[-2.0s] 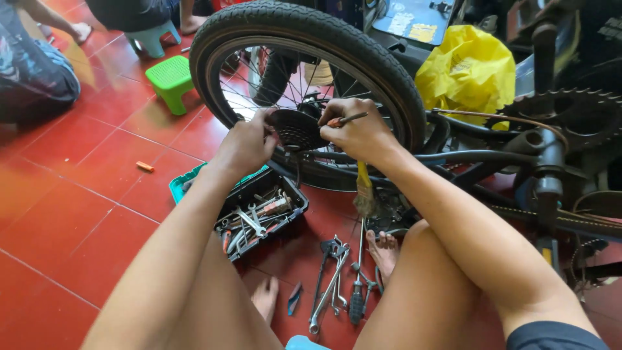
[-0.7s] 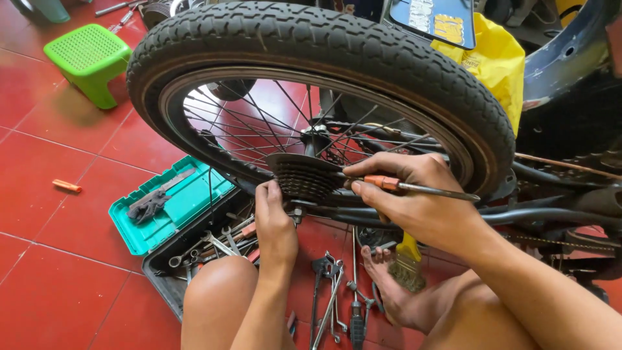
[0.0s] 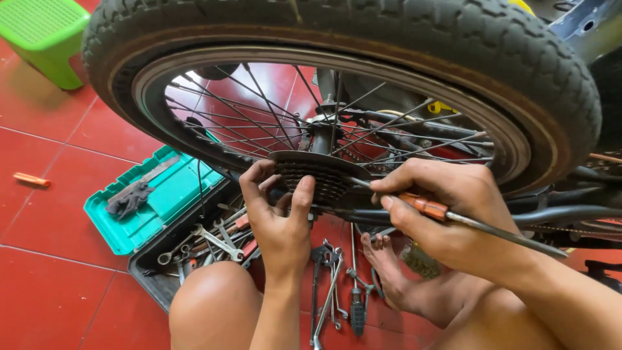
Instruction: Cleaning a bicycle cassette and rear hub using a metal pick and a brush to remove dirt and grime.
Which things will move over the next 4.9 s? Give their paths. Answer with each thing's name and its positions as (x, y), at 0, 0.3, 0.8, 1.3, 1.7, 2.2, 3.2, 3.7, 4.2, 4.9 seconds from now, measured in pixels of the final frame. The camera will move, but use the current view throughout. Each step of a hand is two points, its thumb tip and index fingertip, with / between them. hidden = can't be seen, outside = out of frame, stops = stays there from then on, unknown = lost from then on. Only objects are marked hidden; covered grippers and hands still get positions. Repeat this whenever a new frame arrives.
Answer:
metal pick with orange grip: (447, 214) (440, 220) (476, 243) (582, 270) (443, 251) (423, 300) (418, 297) (403, 293) (393, 298) (418, 296)
yellow-handled brush: (416, 253) (416, 253) (416, 253) (324, 238) (428, 202) (423, 230) (414, 244) (404, 240) (385, 235) (399, 236)
left hand: (305, 182)/(274, 167) (304, 181)/(275, 167) (333, 294)/(310, 227) (338, 273)/(331, 277) (328, 260)/(316, 224) (297, 174)/(274, 169) (270, 178)/(286, 189) (281, 176)/(277, 170) (283, 175)/(278, 171) (275, 174)/(289, 180)
right hand: (389, 202)/(374, 191) (381, 205)/(375, 195) (433, 226)/(424, 210) (549, 226)/(575, 142) (401, 244)/(403, 219) (380, 240)/(377, 228) (373, 257)/(364, 224) (379, 261)/(367, 234) (365, 247)/(357, 238) (382, 254)/(363, 237)

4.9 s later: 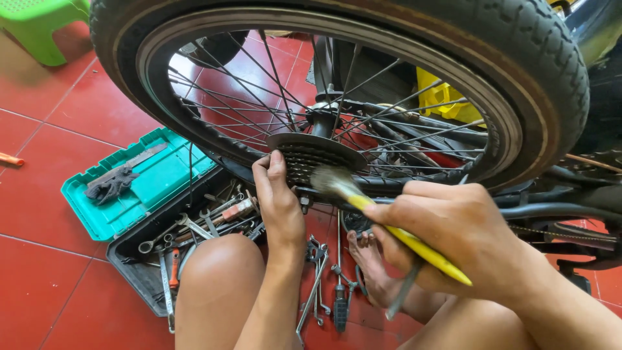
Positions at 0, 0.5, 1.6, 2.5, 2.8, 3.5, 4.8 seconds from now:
metal pick with orange grip: (413, 272) (421, 271) (416, 254) (425, 275) (414, 252) (416, 260) (425, 275)
yellow-handled brush: (391, 226) (408, 226) (398, 209) (393, 212) (398, 210) (401, 221) (412, 223)
left hand: (273, 157)/(286, 166) (269, 156)/(262, 149) (283, 158)/(279, 162) (276, 159)/(260, 155) (301, 163)/(275, 155) (284, 158)/(284, 169) (297, 162)/(272, 151)
right hand: (380, 232)/(362, 216) (389, 224)/(384, 215) (383, 219)/(374, 201) (379, 221)/(370, 200) (384, 218)/(376, 200) (385, 226)/(380, 216) (388, 219)/(389, 210)

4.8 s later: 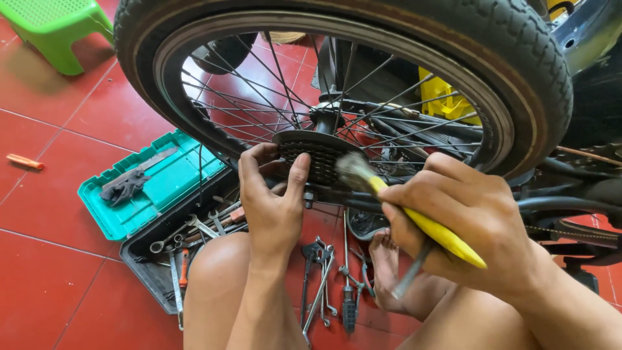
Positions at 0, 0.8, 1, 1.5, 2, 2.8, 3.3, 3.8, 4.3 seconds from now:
yellow-handled brush: (408, 210) (395, 211) (398, 208) (406, 214) (400, 210) (403, 209) (394, 209) (391, 207) (402, 214)
left hand: (301, 158)/(278, 148) (293, 157)/(280, 151) (293, 158)/(278, 151) (290, 158)/(279, 153) (285, 159)/(283, 157) (295, 157)/(280, 154) (294, 158)/(282, 157) (289, 156)/(287, 161) (280, 165)/(295, 158)
right hand: (385, 206)/(387, 198) (378, 210)/(372, 200) (381, 209)/(373, 198) (386, 207)/(381, 199) (380, 209)/(375, 196) (384, 211)/(374, 198) (378, 216)/(371, 201) (379, 212)/(367, 199) (382, 212)/(377, 204)

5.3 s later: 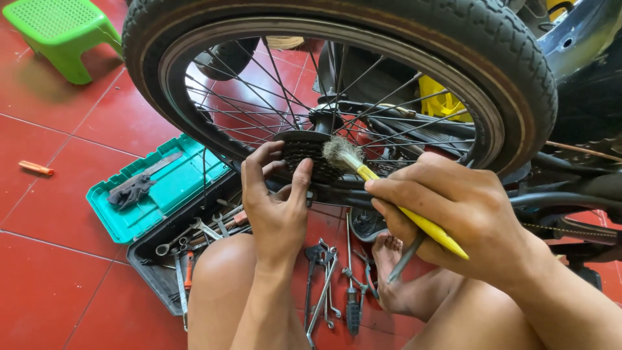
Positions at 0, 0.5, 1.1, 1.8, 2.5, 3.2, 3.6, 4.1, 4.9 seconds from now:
metal pick with orange grip: (416, 243) (415, 244) (421, 246) (421, 242) (417, 243) (423, 239) (424, 239) (424, 238) (432, 234)
yellow-handled brush: (395, 199) (394, 201) (394, 199) (406, 201) (397, 199) (399, 198) (400, 197) (399, 195) (409, 189)
left hand: (305, 163)/(282, 146) (310, 162)/(286, 145) (291, 161)/(272, 148) (286, 163)/(289, 147) (299, 169)/(301, 144) (288, 169)/(282, 141) (296, 170)/(294, 142) (300, 167)/(297, 143) (295, 172)/(285, 142)
right hand: (381, 204)/(371, 190) (381, 204)/(370, 193) (385, 205)/(371, 190) (392, 204)/(384, 189) (386, 207)/(374, 193) (389, 208)/(375, 190) (389, 208)/(375, 189) (391, 203)/(375, 187) (396, 199)/(386, 181)

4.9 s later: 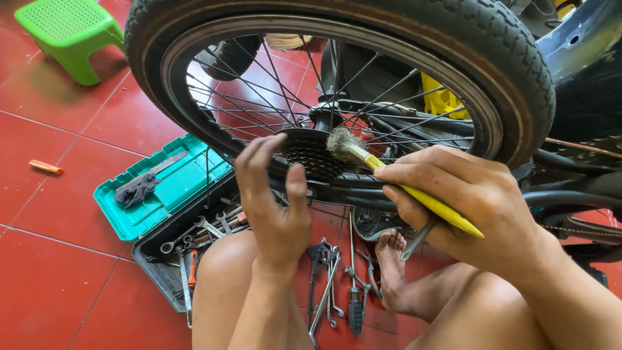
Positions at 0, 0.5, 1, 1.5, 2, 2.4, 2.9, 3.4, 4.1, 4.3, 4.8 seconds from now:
metal pick with orange grip: (426, 228) (427, 225) (424, 228) (420, 228) (419, 227) (422, 225) (421, 224) (421, 223) (441, 273) (574, 322) outside
yellow-handled brush: (403, 185) (407, 184) (406, 187) (403, 190) (397, 191) (398, 189) (399, 188) (398, 189) (421, 219) (581, 243) outside
left hand: (292, 168)/(282, 138) (305, 169)/(295, 140) (294, 163)/(293, 142) (283, 166)/(274, 143) (273, 160)/(274, 157) (279, 161)/(280, 146) (299, 164)/(292, 139) (306, 169)/(309, 146) (288, 183)/(287, 167) (328, 219)/(319, 192) outside
right hand: (391, 194)/(380, 177) (393, 191)/(383, 177) (390, 196)/(380, 180) (390, 199)/(378, 185) (386, 201)/(374, 188) (387, 200)/(374, 185) (389, 199)/(374, 182) (388, 201)/(375, 183) (408, 231)/(397, 214) (543, 251)/(559, 228) outside

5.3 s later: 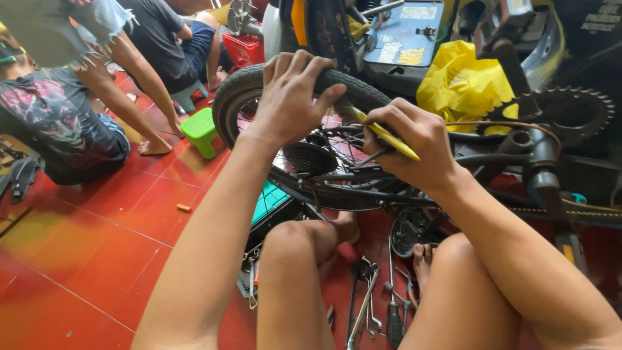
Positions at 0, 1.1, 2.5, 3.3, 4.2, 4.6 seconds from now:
metal pick with orange grip: (379, 153) (377, 160) (373, 159) (372, 160) (378, 158) (360, 160)
yellow-handled brush: (377, 130) (376, 135) (372, 135) (371, 137) (378, 136) (361, 134)
left hand: (343, 89)/(333, 65) (251, 73)/(253, 62) (220, 137)/(233, 135) (288, 83)/(275, 61) (218, 139)/(211, 127) (315, 47)/(299, 64)
right hand: (367, 131)/(366, 123) (362, 136)/(366, 129) (358, 135)/(363, 126) (357, 135)/(363, 128) (362, 133)/(363, 128) (349, 131)/(350, 124)

